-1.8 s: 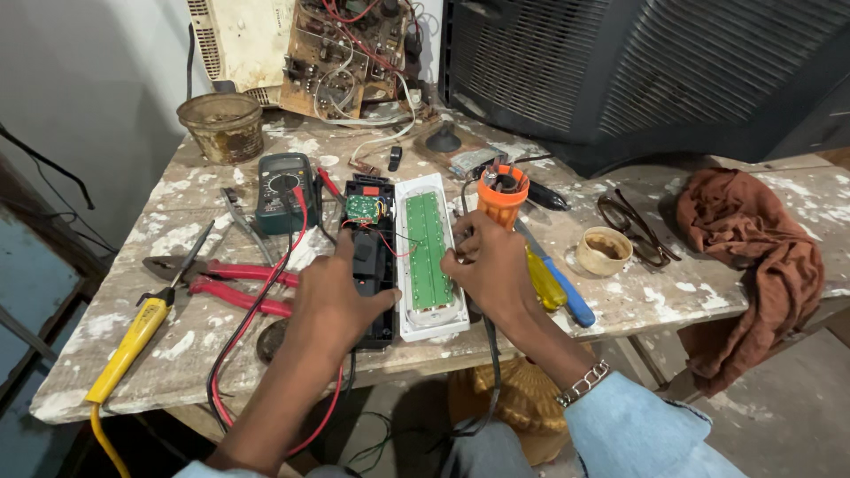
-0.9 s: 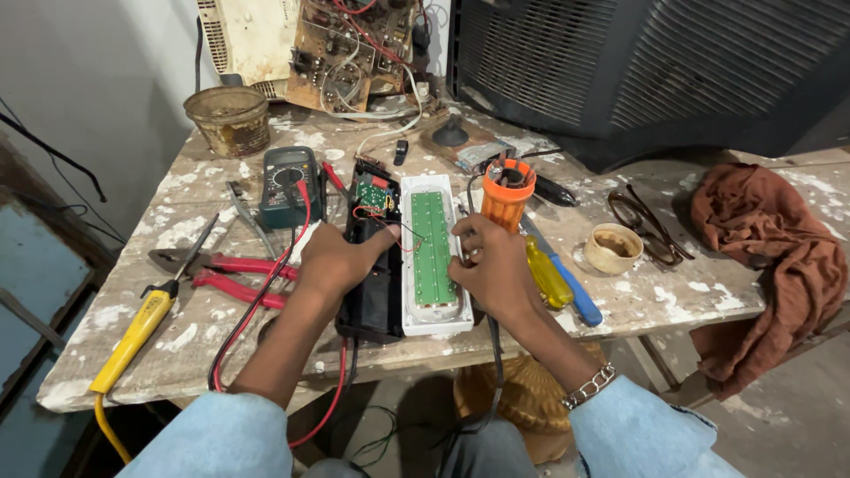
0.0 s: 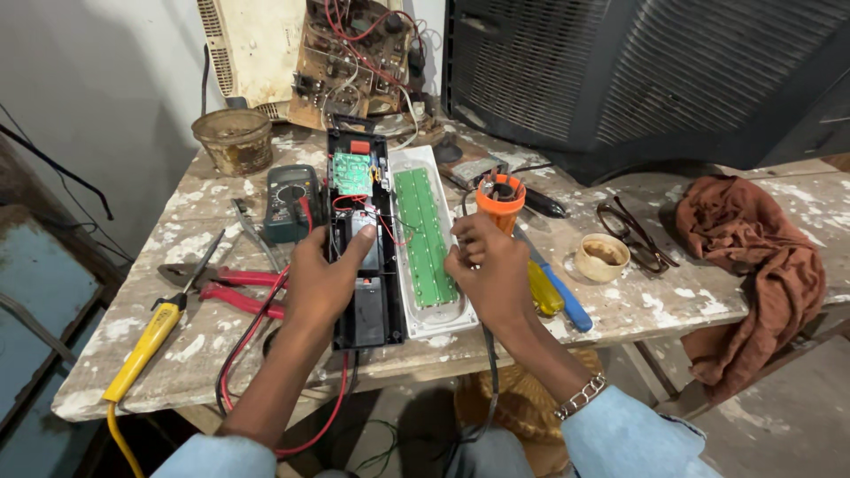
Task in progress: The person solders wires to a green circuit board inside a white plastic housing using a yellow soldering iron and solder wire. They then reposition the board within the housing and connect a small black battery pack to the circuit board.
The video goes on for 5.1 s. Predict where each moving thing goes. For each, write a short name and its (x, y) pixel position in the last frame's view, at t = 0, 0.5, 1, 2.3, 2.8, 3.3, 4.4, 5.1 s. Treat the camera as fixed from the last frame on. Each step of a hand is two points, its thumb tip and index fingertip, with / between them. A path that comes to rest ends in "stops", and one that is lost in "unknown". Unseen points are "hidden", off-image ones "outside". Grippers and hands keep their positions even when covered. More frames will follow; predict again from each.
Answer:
black plastic lamp housing with small circuit board: (363, 239) (347, 211) (360, 216) (363, 221) (359, 222) (365, 208) stops
white plastic housing with long green circuit board: (428, 240) (425, 203) (436, 204) (439, 215) (447, 265) (454, 236) (455, 210) (450, 209)
small black battery pack: (369, 309) (366, 305) (382, 309) (382, 316) (383, 315) (382, 300) stops
left hand: (371, 230)/(359, 234) (357, 221)/(342, 194) (376, 241)/(355, 208) (398, 256)/(376, 224) (400, 254)/(379, 226) (404, 240)/(380, 207) (408, 228)/(384, 193) (418, 240)/(393, 220)
right hand: (451, 251)/(456, 232) (460, 231)/(466, 209) (472, 240)/(482, 232) (466, 246)/(477, 214) (457, 221)/(463, 194) (466, 190)/(476, 171) (476, 181)/(486, 171) (457, 199)/(456, 172)

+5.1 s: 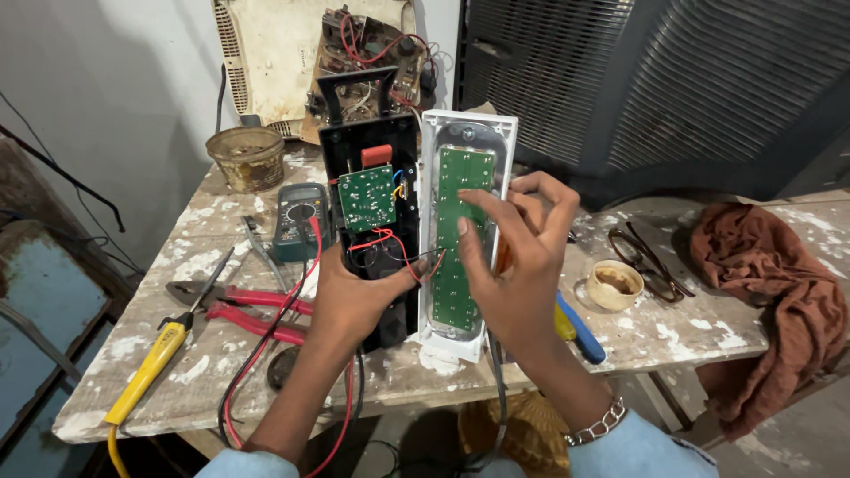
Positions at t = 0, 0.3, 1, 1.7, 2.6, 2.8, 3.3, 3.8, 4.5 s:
left hand: (428, 264)/(403, 243) (424, 270)/(407, 248) (429, 279)/(407, 257) (429, 279)/(406, 262) (427, 279)/(406, 254) (426, 279)/(403, 257) (426, 276)/(404, 255) (425, 276)/(400, 255) (419, 270)/(393, 248)
right hand: (468, 225)/(469, 199) (480, 223)/(474, 199) (458, 211)/(451, 131) (429, 191)/(397, 116) (425, 191)/(399, 120) (423, 194)/(396, 120) (431, 197)/(438, 149) (496, 181)/(553, 110) (502, 225)/(478, 181)

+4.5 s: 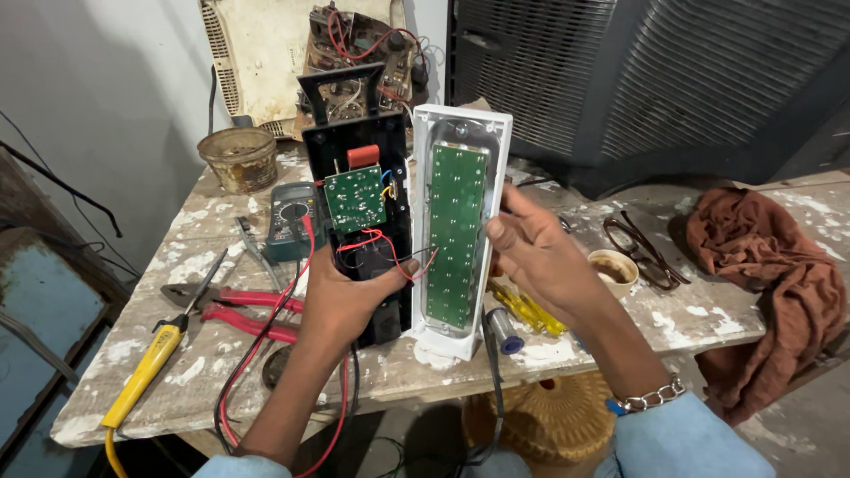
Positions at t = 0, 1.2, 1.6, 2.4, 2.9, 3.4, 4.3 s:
black plastic lamp housing with small circuit board: (363, 232) (357, 234) (356, 232) (348, 237) (363, 231) (368, 231) (384, 233)
white plastic housing with long green circuit board: (456, 234) (459, 235) (453, 231) (426, 234) (449, 231) (465, 229) (471, 224)
left hand: (413, 266)/(387, 245) (402, 271)/(400, 249) (399, 272)/(391, 256) (382, 281)/(390, 245) (409, 269)/(394, 243) (376, 269)/(360, 231) (374, 265)/(344, 216)
right hand: (493, 221)/(469, 177) (430, 277)/(475, 188) (413, 274)/(472, 184) (380, 287)/(478, 206) (404, 257)/(477, 185) (420, 253)/(493, 186) (423, 261)/(489, 189)

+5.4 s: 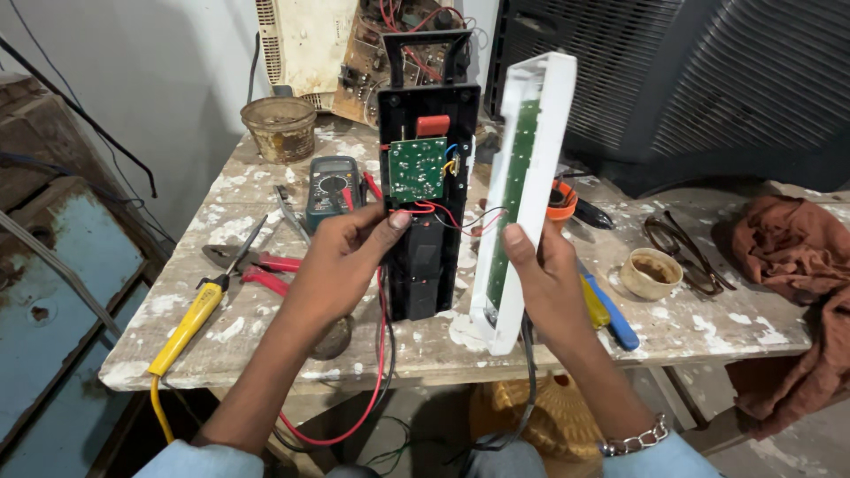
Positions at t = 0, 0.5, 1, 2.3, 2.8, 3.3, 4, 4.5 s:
black plastic lamp housing with small circuit board: (425, 206) (419, 197) (424, 217) (408, 287) (407, 285) (407, 285) (408, 282) (402, 281)
white plastic housing with long green circuit board: (522, 204) (495, 220) (500, 224) (482, 284) (471, 290) stops
small black battery pack: (422, 295) (422, 292) (427, 306) (420, 344) (420, 340) stops
small black battery pack: (425, 247) (422, 236) (427, 227) (407, 277) (401, 275) stops
left hand: (404, 217)/(413, 218) (401, 203)/(400, 244) (404, 181)/(424, 215) (396, 262)/(398, 271) (410, 307)/(391, 269) (428, 400)/(385, 298) (418, 390)/(400, 354) (416, 379)/(403, 352)
right hand: (511, 229)/(492, 228) (523, 223)/(496, 230) (534, 199)/(491, 222) (488, 266)/(493, 258) (478, 293)/(488, 246) (442, 380)/(415, 307) (443, 370)/(422, 308) (441, 378)/(434, 330)

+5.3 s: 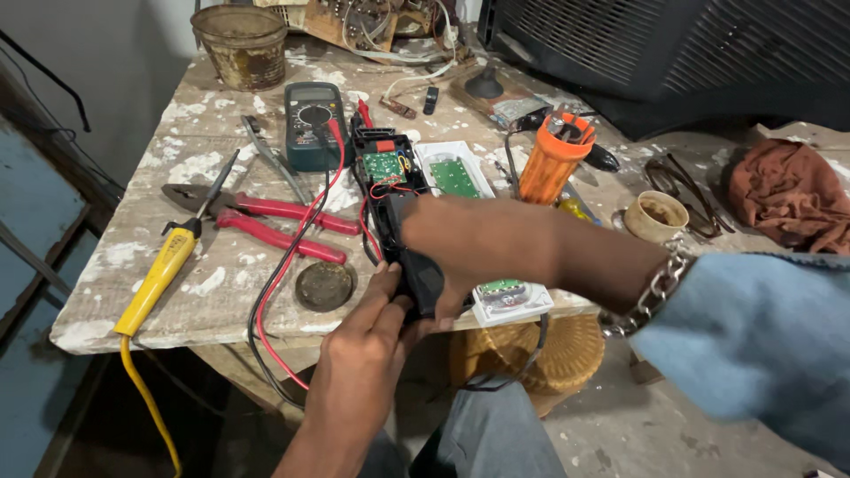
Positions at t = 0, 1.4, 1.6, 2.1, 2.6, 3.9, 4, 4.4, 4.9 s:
small black battery pack: (424, 279) (426, 271) (426, 271) (430, 264) (418, 249) (326, 201) (324, 202) (322, 206) (319, 213)
left hand: (423, 324)/(407, 297) (425, 317)/(408, 289) (425, 316)/(412, 286) (436, 313)/(415, 287) (419, 294)/(416, 234) (288, 186)/(319, 174) (291, 188)/(320, 173) (280, 187)/(312, 169) (303, 200)/(310, 169)
right hand: (450, 326)/(435, 268) (451, 305)/(449, 254) (454, 305)/(451, 259) (459, 292)/(454, 242) (444, 253)/(445, 230) (422, 226)/(406, 201) (409, 230)/(395, 201) (374, 239)/(368, 213) (370, 224)/(364, 214)

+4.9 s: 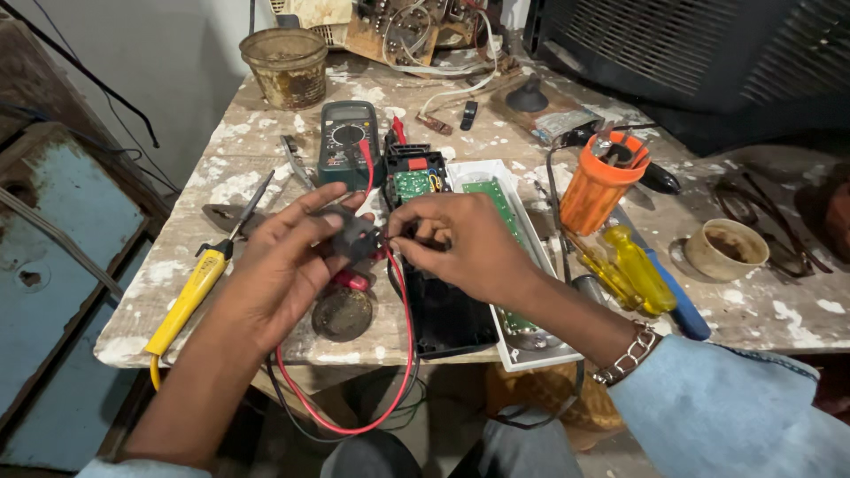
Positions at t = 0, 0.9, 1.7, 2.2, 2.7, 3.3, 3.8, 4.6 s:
small black battery pack: (351, 232) (355, 233) (350, 234) (333, 248) (349, 266) (362, 279) hidden hidden
left hand: (335, 221)/(345, 189) (345, 216)/(353, 181) (351, 229)/(348, 185) (345, 238)/(338, 195) (367, 266)/(359, 227) (379, 264)/(372, 243) (430, 309)/(381, 213) (431, 306)/(418, 245)
right hand: (401, 246)/(395, 235) (401, 233)/(400, 234) (407, 244)/(399, 237) (449, 217)/(443, 206) (456, 231)/(447, 216) (442, 279)/(429, 208) (446, 273)/(437, 217) (450, 267)/(435, 208)

